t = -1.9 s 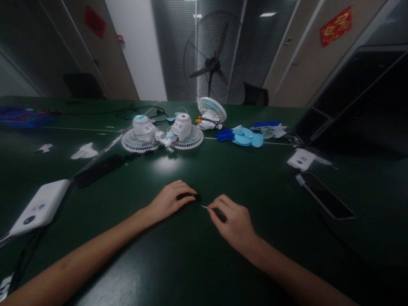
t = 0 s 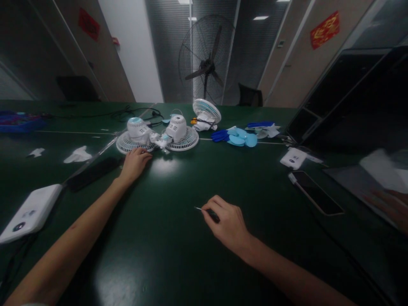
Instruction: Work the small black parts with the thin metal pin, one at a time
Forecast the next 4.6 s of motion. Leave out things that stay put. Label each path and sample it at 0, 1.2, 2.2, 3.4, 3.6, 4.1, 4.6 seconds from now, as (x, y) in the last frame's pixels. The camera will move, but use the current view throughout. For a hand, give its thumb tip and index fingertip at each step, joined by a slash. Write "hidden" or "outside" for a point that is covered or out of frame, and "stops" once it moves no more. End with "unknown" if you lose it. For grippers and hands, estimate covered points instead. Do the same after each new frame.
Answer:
thin metal pin tool with black handle: (209, 213) (210, 213) (212, 214) (214, 208) (219, 203) stops
small black plastic part: (147, 156) (139, 159) (189, 205) (196, 209) (196, 209) (171, 175) (144, 161)
left hand: (151, 158)/(153, 158) (138, 160)/(138, 158) (193, 211)/(197, 208) (194, 215)/(203, 194) (194, 215)/(200, 203) (170, 179)/(174, 174) (141, 165)/(143, 159)
right hand: (206, 212)/(202, 212) (206, 213)/(202, 212) (209, 212)/(207, 214) (212, 206)/(210, 208) (216, 201)/(213, 204) stops

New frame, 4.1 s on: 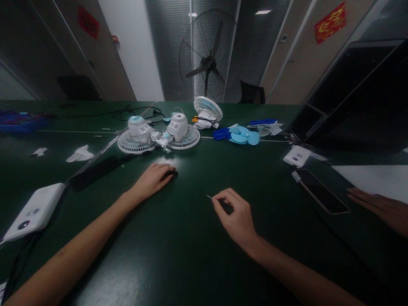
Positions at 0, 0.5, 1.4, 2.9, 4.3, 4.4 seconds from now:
thin metal pin tool with black handle: (221, 202) (220, 203) (220, 203) (220, 203) (213, 213) (213, 213)
small black plastic part: (172, 173) (145, 160) (145, 161) (145, 162) (190, 204) (189, 204)
left hand: (172, 178)/(175, 172) (142, 164)/(145, 158) unknown
right hand: (217, 200)/(214, 203) (217, 201)/(214, 204) (217, 201)/(213, 204) (216, 202)/(213, 205) (210, 210)/(207, 212) (210, 211)/(208, 213)

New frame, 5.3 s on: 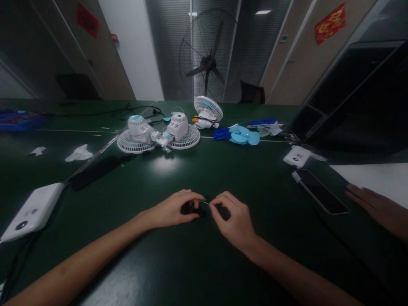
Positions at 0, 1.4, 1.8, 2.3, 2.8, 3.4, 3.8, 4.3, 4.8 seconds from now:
small black plastic part: (198, 211) (146, 163) (148, 164) stops
left hand: (198, 218)/(207, 203) (145, 164)/(147, 159) (145, 163)/(146, 160) (150, 165)/(150, 163) (144, 163)/(145, 160) (144, 164)/(141, 164) (145, 165)/(144, 164) (148, 164)/(148, 162) (148, 164)/(149, 162)

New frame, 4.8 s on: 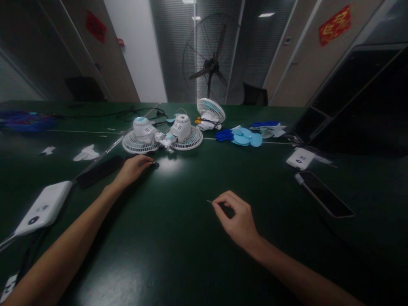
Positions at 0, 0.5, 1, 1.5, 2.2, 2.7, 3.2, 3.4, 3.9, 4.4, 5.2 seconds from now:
thin metal pin tool with black handle: (222, 206) (222, 205) (222, 206) (220, 207) (217, 212) (214, 212) (218, 210) stops
small black plastic part: (154, 165) (155, 165) (156, 166) (179, 184) (195, 206) (196, 208) (193, 204) (175, 176) (153, 163) stops
left hand: (152, 164)/(153, 162) (154, 164)/(155, 161) (154, 169)/(157, 168) (178, 186)/(180, 186) (199, 212)/(202, 208) (200, 216)/(202, 212) (189, 206)/(197, 204) (172, 178)/(178, 176) (146, 167)/(150, 158) (143, 170)/(148, 163) (147, 165)/(147, 164)
right hand: (218, 204)/(214, 207) (218, 204)/(214, 207) (218, 205)/(214, 208) (215, 205)/(213, 208) (214, 211)/(212, 213) stops

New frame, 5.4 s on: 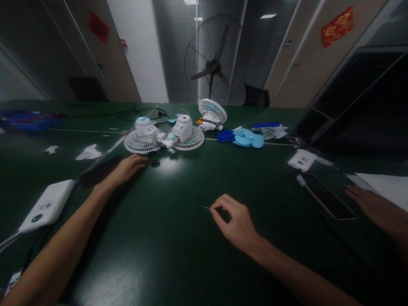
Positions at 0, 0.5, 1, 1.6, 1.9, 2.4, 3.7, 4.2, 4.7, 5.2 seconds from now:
small black plastic part: (155, 162) (155, 162) (156, 163) (156, 163) (184, 189) (195, 206) (197, 201) (153, 165) stops
left hand: (147, 166)/(148, 164) (148, 166)/(146, 164) (154, 163)/(152, 161) (156, 164)/(155, 160) (183, 191)/(185, 189) (197, 212)/(200, 208) (194, 206)/(200, 202) (149, 166)/(152, 161) (150, 164)/(149, 162) (150, 164)/(148, 162)

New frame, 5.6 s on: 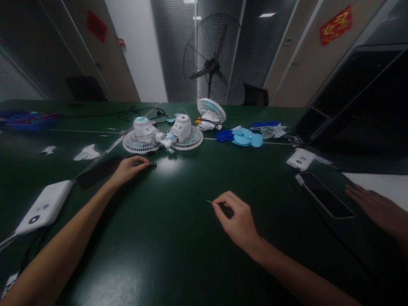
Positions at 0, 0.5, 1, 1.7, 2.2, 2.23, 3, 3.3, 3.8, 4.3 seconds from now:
thin metal pin tool with black handle: (221, 206) (221, 206) (216, 214) (217, 210) (225, 201) stops
small black plastic part: (152, 165) (153, 167) (192, 206) (200, 210) (197, 205) (194, 203) (159, 165) stops
left hand: (150, 165)/(148, 163) (155, 168)/(154, 164) (197, 212)/(199, 207) (200, 219)/(203, 210) (195, 210)/(201, 207) (193, 206)/(199, 203) (151, 167)/(158, 165) (152, 168)/(155, 165) (156, 162)/(156, 156) (158, 164)/(158, 157)
right hand: (217, 205)/(214, 207) (217, 205)/(213, 208) (212, 212)/(210, 214) (213, 208)/(211, 211) (220, 198)/(218, 203) stops

